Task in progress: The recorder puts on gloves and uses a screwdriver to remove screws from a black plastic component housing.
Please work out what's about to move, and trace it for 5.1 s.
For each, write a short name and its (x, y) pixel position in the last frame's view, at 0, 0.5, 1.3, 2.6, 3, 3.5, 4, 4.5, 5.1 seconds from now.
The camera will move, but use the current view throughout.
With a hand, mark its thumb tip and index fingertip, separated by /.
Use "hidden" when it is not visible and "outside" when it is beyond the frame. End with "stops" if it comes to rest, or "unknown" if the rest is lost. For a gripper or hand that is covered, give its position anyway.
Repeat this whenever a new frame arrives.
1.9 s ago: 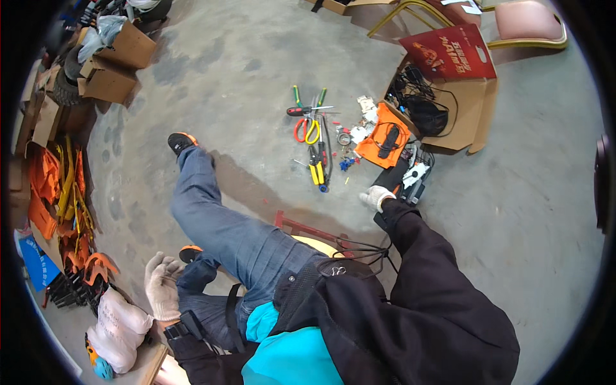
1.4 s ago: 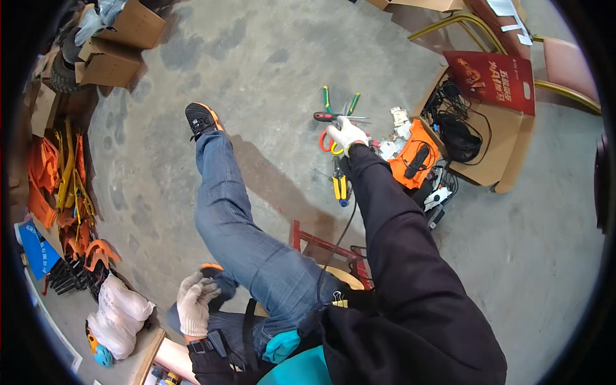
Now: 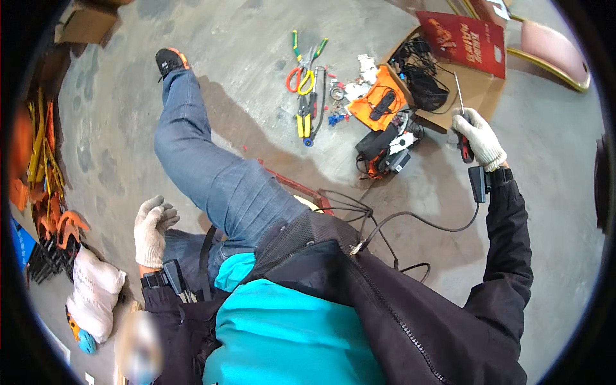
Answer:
red and black screwdriver: (463, 121) (470, 133) (155, 40) (103, 111) (96, 159) (99, 187) (103, 176) (109, 253) (95, 246)
black plastic housing with short wire: hidden hidden hidden (248, 316) (248, 316) (248, 316) (248, 316) (155, 323) (140, 248)
left hand: (156, 208)/(161, 198) (159, 206)/(162, 196) (225, 328)/(223, 325) (264, 307)/(269, 310) (261, 294)/(266, 293) (268, 285)/(272, 284) (260, 317)/(258, 318) (168, 347)/(148, 338) (134, 266)/(136, 244)
right hand: (455, 117)/(452, 115) (456, 134)/(458, 136) (179, 41)/(170, 33) (121, 111)/(116, 101) (106, 162)/(100, 149) (108, 197)/(103, 176) (108, 169)/(104, 160) (121, 229)/(120, 217) (111, 229)/(117, 214)

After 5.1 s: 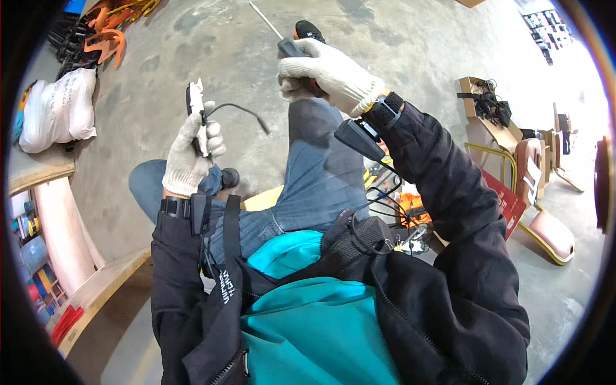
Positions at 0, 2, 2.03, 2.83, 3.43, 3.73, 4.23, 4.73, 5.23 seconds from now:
red and black screwdriver: (288, 46) (237, 106) (236, 104) (241, 114) (246, 104) (229, 105) (240, 98) (404, 157) (335, 234)
black plastic housing with short wire: (196, 117) (215, 131) (212, 130) (205, 127) (214, 128) (198, 130) (210, 136) (204, 143) (208, 145)
left hand: (196, 115)/(219, 106) (203, 126)/(200, 117) (201, 124)/(197, 113) (194, 118)/(191, 104) (182, 115)/(203, 106) (183, 118)/(195, 107) (205, 124)/(211, 114) (201, 131)/(207, 122) (203, 133)/(208, 127)
right hand: (281, 65)/(283, 69) (256, 111)/(247, 112) (252, 106)/(243, 107) (254, 112)/(244, 110) (253, 112)/(250, 109) (238, 111)/(241, 114) (242, 109)/(244, 112) (401, 186)/(399, 180) (348, 240)/(338, 228)

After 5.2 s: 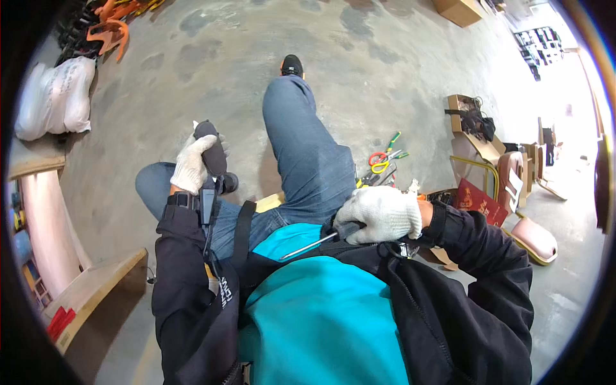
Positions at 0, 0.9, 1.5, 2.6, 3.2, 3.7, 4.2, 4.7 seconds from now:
red and black screwdriver: (342, 232) (373, 210) (269, 48) (239, 91) (241, 94) (237, 94) (239, 96) (243, 99)
black plastic housing with short wire: (211, 148) (217, 148) (205, 133) (192, 131) stops
left hand: (212, 136)/(215, 130) (214, 136)/(220, 131) (195, 121)/(202, 108) (170, 117)/(183, 102) (173, 117)/(189, 102) (177, 119)/(188, 104) (179, 118)/(186, 103) (187, 118)/(192, 107)
right hand: (354, 237)/(344, 226) (382, 219)/(376, 206) (283, 67)/(272, 53) (265, 94)/(255, 83) (266, 94)/(255, 84) (261, 94)/(251, 87) (264, 91)/(253, 89) (264, 94)/(258, 99)

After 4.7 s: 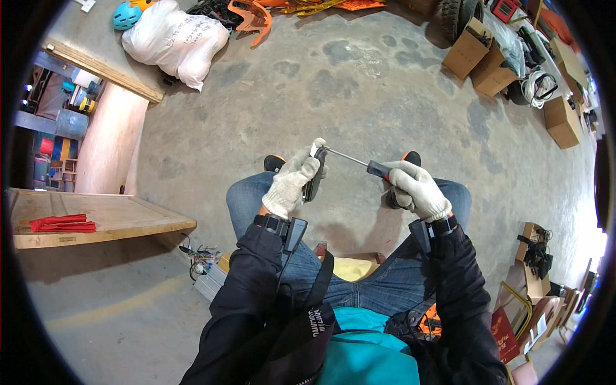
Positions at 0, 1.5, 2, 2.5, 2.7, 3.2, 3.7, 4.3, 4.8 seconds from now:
right hand: (393, 174)/(383, 174) (407, 158)/(396, 156) (406, 156)/(395, 152) (406, 155)/(394, 153) (403, 156)/(391, 158) (403, 157)/(392, 159) (401, 160)/(392, 165) (405, 158)/(399, 150) (410, 152)/(399, 151)

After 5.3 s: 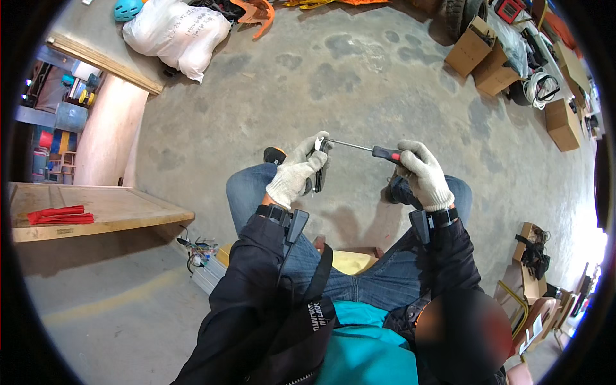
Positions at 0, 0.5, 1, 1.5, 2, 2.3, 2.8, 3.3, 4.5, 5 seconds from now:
red and black screwdriver: (377, 152) (377, 151) (378, 150) (379, 152) (382, 152) (398, 141) (395, 153) (389, 154) (394, 151) (412, 145)
black plastic housing with short wire: (321, 166) (320, 165) (321, 165) (320, 167) (321, 165) (328, 170) (354, 181) (352, 184) (352, 178) (337, 168)
left hand: (325, 152)/(325, 138) (324, 152)/(324, 137) (325, 152)/(325, 137) (325, 153)/(325, 138) (322, 151)/(324, 138) (330, 155)/(334, 142) (365, 173)/(367, 156) (362, 180)/(366, 159) (364, 163)/(363, 152) (333, 142)/(342, 143)
right hand: (409, 146)/(398, 146) (404, 152)/(397, 148) (404, 151)/(397, 146) (406, 151)/(398, 146) (409, 150)/(399, 147) (401, 161)/(391, 153) (374, 159)/(371, 162) (372, 161)/(376, 168) (377, 158)/(374, 161) (401, 146)/(398, 147)

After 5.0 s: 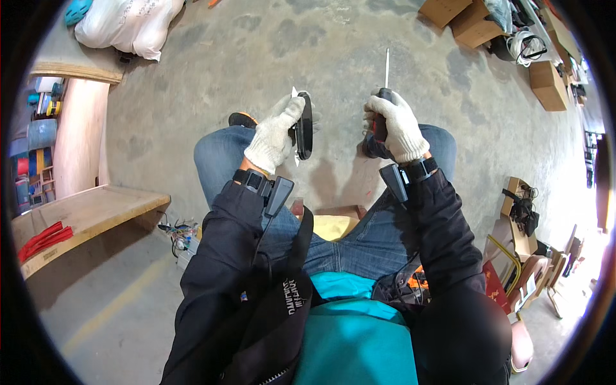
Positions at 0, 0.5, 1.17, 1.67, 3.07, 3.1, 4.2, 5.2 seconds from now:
red and black screwdriver: (386, 94) (355, 109) (349, 110) (341, 119) stops
black plastic housing with short wire: (303, 126) (292, 125) (289, 132) (287, 129) (290, 123) stops
left hand: (295, 98)/(306, 98) (275, 94)/(297, 93) (295, 121)/(291, 93) (293, 127)/(288, 93) (295, 129)/(282, 97) stops
right hand: (373, 96)/(370, 97) (365, 128)/(359, 101) (377, 119)/(368, 106) (367, 122)/(358, 114) (365, 116)/(360, 112) (368, 113)/(360, 110) (374, 105)/(363, 108) (373, 110)/(364, 109)

